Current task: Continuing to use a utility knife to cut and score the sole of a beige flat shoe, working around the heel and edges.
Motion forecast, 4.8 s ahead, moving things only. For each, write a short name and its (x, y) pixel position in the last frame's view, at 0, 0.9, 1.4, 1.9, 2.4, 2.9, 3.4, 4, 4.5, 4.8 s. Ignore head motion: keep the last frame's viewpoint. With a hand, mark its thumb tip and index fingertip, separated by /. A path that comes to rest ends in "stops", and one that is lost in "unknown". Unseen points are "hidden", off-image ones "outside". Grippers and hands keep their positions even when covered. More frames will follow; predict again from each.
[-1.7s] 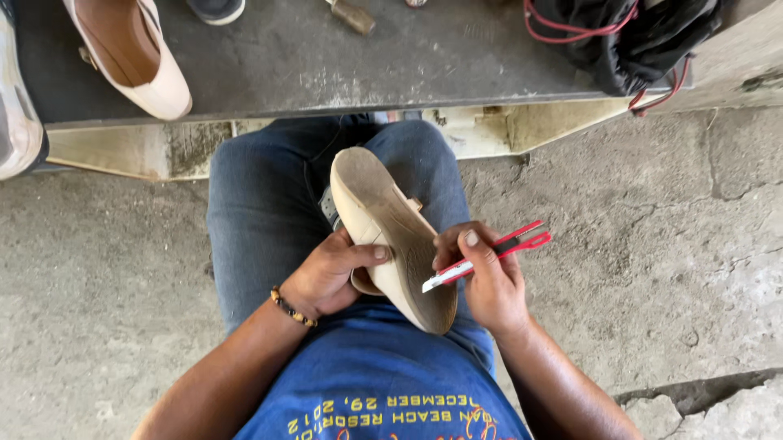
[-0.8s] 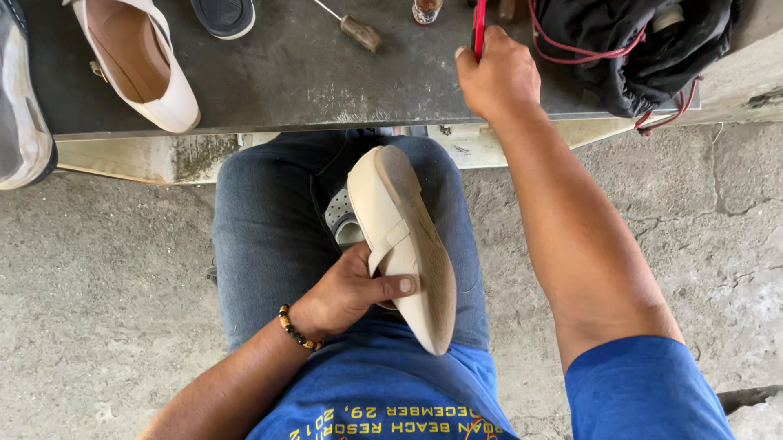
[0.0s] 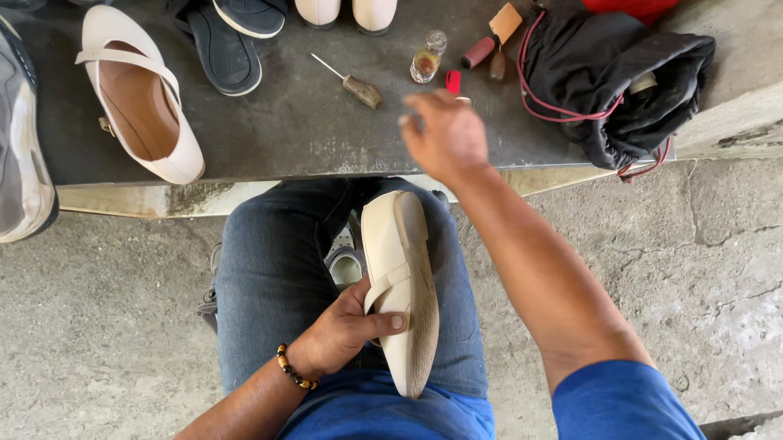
beige flat shoe with strap and buckle: (401, 291) (361, 328) (376, 369) (343, 216) (214, 281) (249, 299) (319, 273) (311, 264) (333, 225) (355, 229)
red utility knife: (453, 93) (453, 93) (453, 93) (453, 93) (453, 93) (453, 93) (451, 102) (441, 226) (429, 290) (455, 280)
awl with worn wooden handle: (355, 87) (494, 301) (484, 250) (436, 249) (386, 148) (335, 71) (334, 81) stops
left hand: (405, 321)/(408, 290) (331, 328)/(359, 291) (348, 356)/(388, 329) (376, 381)/(411, 277) (222, 355)/(219, 312) (253, 353)/(263, 319) (317, 346)/(335, 307) (296, 323)/(323, 281) (364, 339)/(377, 309) (383, 291)/(392, 243)
right hand: (404, 116)/(407, 100) (509, 302)/(485, 282) (466, 253)/(463, 239) (427, 257)/(426, 250) (382, 155)/(385, 138) (336, 76)/(340, 69) (432, 115)/(458, 91) (438, 256)/(426, 250) (373, 335)/(362, 269) (423, 293)/(441, 314)

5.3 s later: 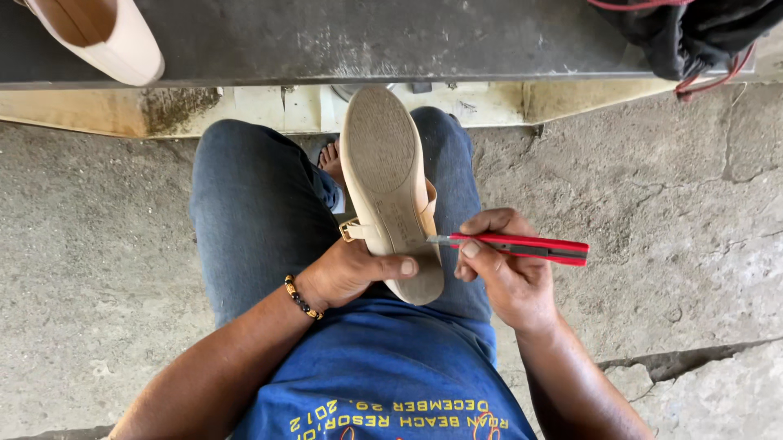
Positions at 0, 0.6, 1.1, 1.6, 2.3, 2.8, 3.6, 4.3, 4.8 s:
beige flat shoe with strap and buckle: (389, 196) (397, 196) (398, 194) (399, 194) (403, 194) (402, 194) (372, 173) (445, 259) (430, 236)
red utility knife: (511, 246) (511, 274) (509, 274) (506, 278) (512, 295) (513, 306) (561, 289) (500, 165) (491, 192)
left hand: (426, 264)/(432, 217) (426, 262)/(431, 223) (425, 261)/(430, 225) (425, 259)/(430, 226) (424, 257)/(428, 225) (422, 255)/(428, 226) (432, 255)/(425, 216) (412, 197)/(430, 188) (382, 172)/(414, 169)
right hand: (465, 248)/(465, 230) (461, 255)/(462, 239) (459, 251)/(457, 239) (462, 257)/(458, 246) (464, 273)/(462, 260) (471, 287)/(467, 274) (526, 262)/(513, 243) (463, 128)/(457, 112) (445, 177)/(445, 165)

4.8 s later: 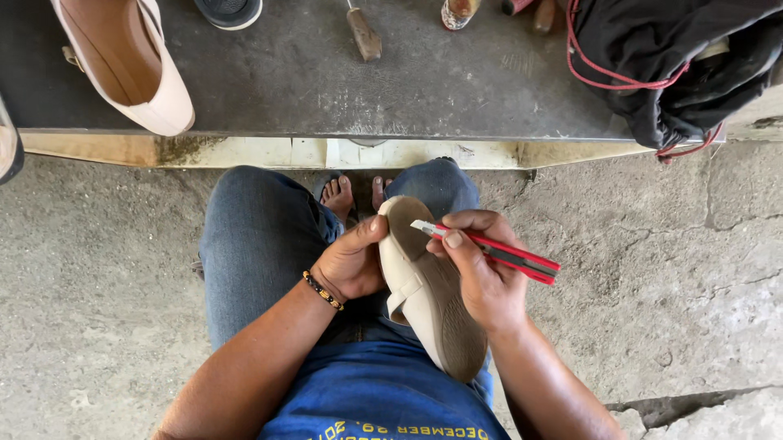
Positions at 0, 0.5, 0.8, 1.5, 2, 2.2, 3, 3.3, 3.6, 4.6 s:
red utility knife: (491, 249) (473, 255) (474, 254) (478, 263) (482, 265) (486, 271) (509, 262) (510, 255) (508, 254) (488, 251)
left hand: (389, 223)/(418, 220) (387, 227)/(411, 221) (387, 228)/(411, 221) (389, 231)/(409, 224) (390, 231)/(409, 225) (389, 231)/(410, 223) (403, 204)/(410, 227) (390, 220)/(419, 189) (395, 217)/(410, 210) (394, 223)/(410, 184)
right hand: (448, 234)/(448, 222) (424, 229)/(428, 220) (426, 230)/(429, 223) (424, 243)/(426, 239) (431, 249)/(433, 244) (433, 257)/(437, 252) (481, 247)/(471, 239) (485, 239)/(474, 229) (485, 239)/(473, 228) (440, 235)/(444, 221)

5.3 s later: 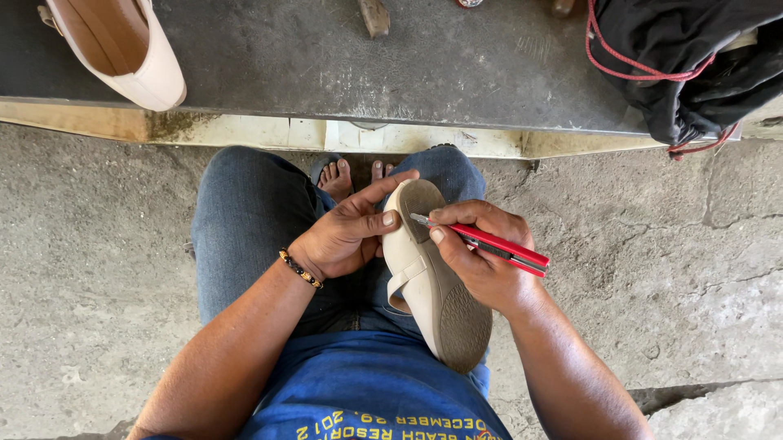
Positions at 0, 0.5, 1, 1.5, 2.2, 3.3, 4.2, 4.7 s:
red utility knife: (486, 243) (492, 252) (495, 263) (517, 261) (497, 273) (507, 273) (510, 265) (523, 232)
left hand: (399, 214)/(416, 172) (401, 216)/(417, 174) (400, 217)/(417, 176) (396, 209)/(414, 175) (413, 246)/(413, 175) (416, 243)/(420, 179) (414, 243)/(420, 179) (416, 228)/(419, 177)
right hand: (437, 224)/(439, 214) (443, 236)/(445, 227) (448, 246)/(450, 240) (472, 244)/(469, 236) (455, 246)/(457, 236) (462, 252)/(465, 242) (462, 247)/(460, 237) (468, 213)/(470, 200)

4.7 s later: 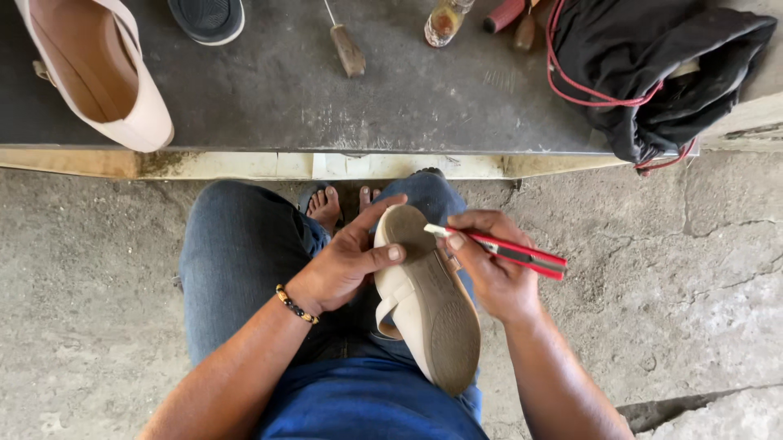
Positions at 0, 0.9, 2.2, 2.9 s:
red utility knife: (500, 249) (487, 231) (495, 250) (499, 269)
right hand: (447, 233)/(449, 220) (438, 218)/(438, 209) (449, 235)/(448, 224) (454, 253)/(452, 243)

